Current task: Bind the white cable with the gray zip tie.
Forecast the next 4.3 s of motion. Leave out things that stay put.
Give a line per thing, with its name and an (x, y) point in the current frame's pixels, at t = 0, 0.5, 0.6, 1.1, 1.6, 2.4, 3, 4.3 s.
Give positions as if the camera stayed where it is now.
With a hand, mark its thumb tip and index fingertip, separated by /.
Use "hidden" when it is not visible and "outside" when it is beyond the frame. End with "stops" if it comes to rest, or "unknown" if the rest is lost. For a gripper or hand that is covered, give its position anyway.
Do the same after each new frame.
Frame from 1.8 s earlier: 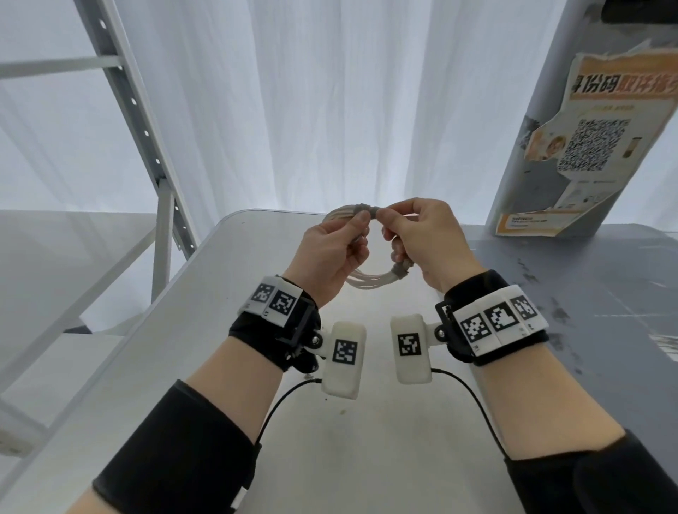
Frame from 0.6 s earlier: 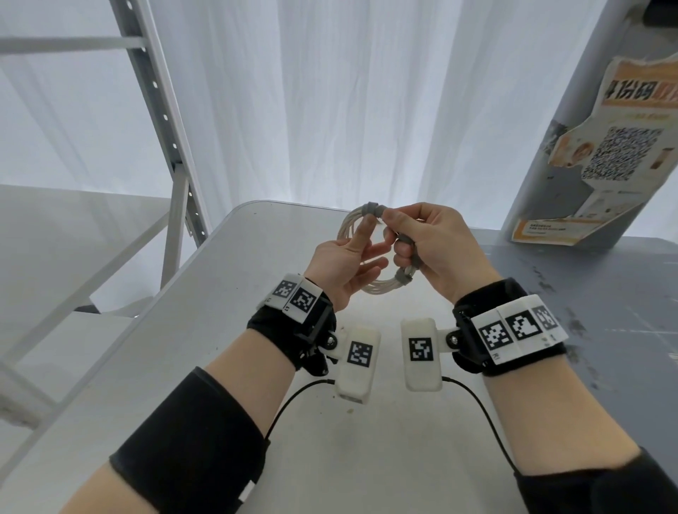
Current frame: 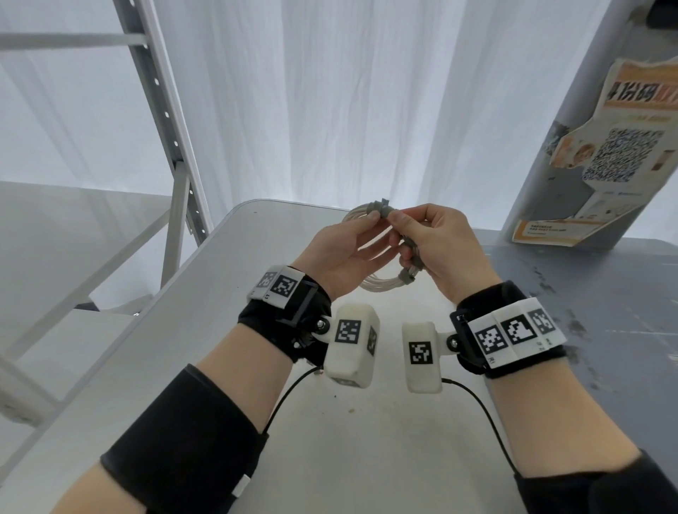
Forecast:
coiled white cable with gray tie: (380, 246) (377, 250) (376, 250) (354, 236) (377, 242) (367, 289) (381, 266) (383, 262)
left hand: (381, 219)/(392, 216) (357, 206)/(373, 217) (353, 207)/(365, 219) (325, 195)/(339, 224) (341, 217)/(357, 234) (351, 264)/(343, 276) (352, 243)/(359, 258) (369, 242)/(367, 256)
right hand: (390, 212)/(393, 224) (377, 224)/(379, 231) (374, 227)/(378, 233) (400, 203)/(386, 212) (411, 218)/(399, 227) (394, 267)/(389, 274) (390, 228)/(393, 231) (367, 254)/(370, 258)

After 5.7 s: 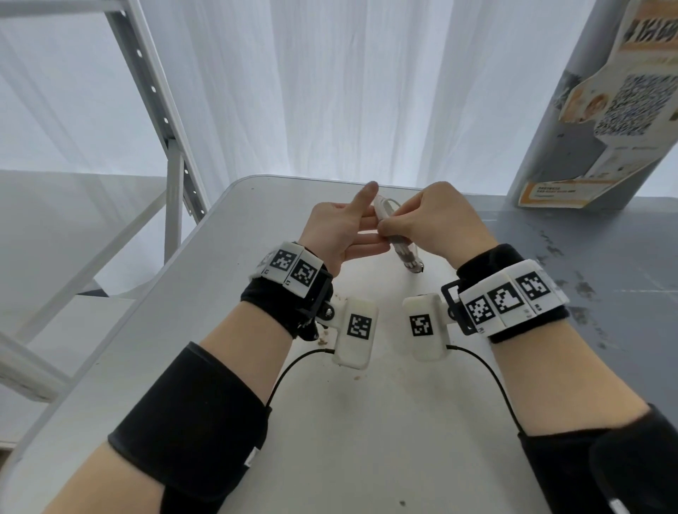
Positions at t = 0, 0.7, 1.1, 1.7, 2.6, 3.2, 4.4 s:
coiled white cable with gray tie: (397, 234) (368, 220) (360, 252) (357, 265) (358, 272) (372, 287) (393, 297)
left hand: (378, 185)/(383, 214) (333, 207)/(336, 216) (332, 230)/(337, 238) (335, 241)/(339, 238) (348, 227)/(339, 238) (359, 256)/(348, 262) (403, 315)/(406, 304)
right hand: (382, 228)/(388, 234) (399, 206)/(393, 216) (399, 252)/(399, 264) (395, 273)/(403, 282) (391, 265)/(396, 274) (409, 284)/(418, 295) (431, 338)/(402, 307)

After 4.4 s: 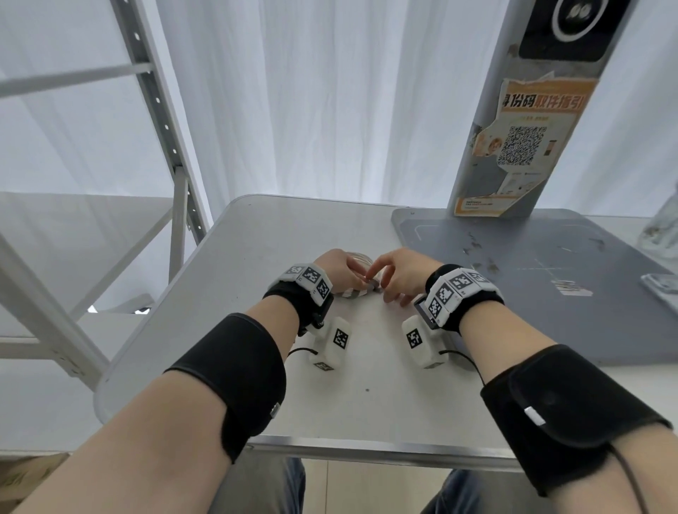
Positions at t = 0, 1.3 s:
right hand: (388, 302)/(368, 283) (388, 285)/(380, 274)

